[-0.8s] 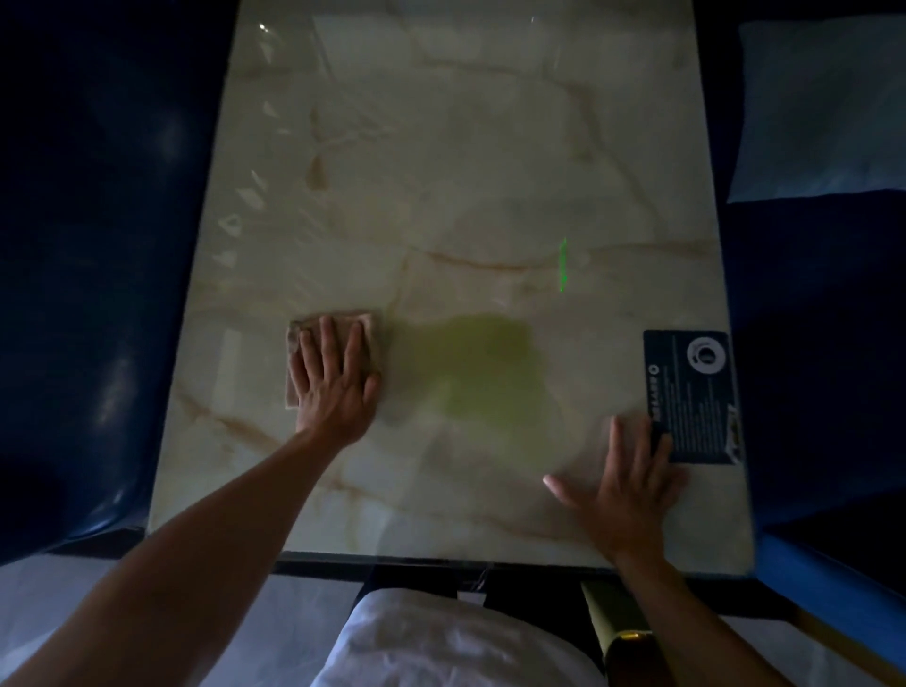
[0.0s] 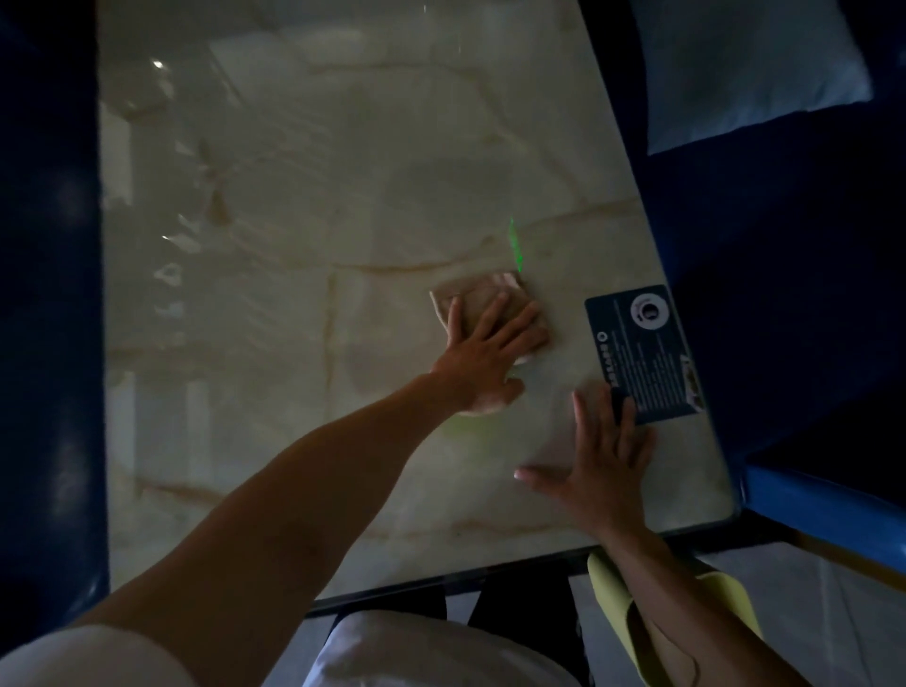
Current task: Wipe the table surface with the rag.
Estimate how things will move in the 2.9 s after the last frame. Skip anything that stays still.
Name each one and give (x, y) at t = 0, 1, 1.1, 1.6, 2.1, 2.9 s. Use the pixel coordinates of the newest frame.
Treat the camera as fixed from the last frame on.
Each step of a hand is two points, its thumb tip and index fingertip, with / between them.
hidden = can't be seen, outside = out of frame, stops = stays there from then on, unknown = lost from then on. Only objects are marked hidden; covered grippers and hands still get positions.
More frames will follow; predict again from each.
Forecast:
folded pinkish-brown rag: (488, 317) (280, 469) (323, 453) (553, 421) (411, 485) (295, 572)
left hand: (515, 385)/(540, 327) (370, 439)/(305, 414) (419, 423)/(349, 399) (636, 478)/(608, 407) (427, 571)/(447, 509) (393, 524)/(326, 505)
right hand: (517, 474)/(582, 395) (519, 483)/(574, 400) (531, 494)/(577, 402) (603, 501)/(641, 418) (542, 526)/(594, 432) (562, 544)/(606, 476)

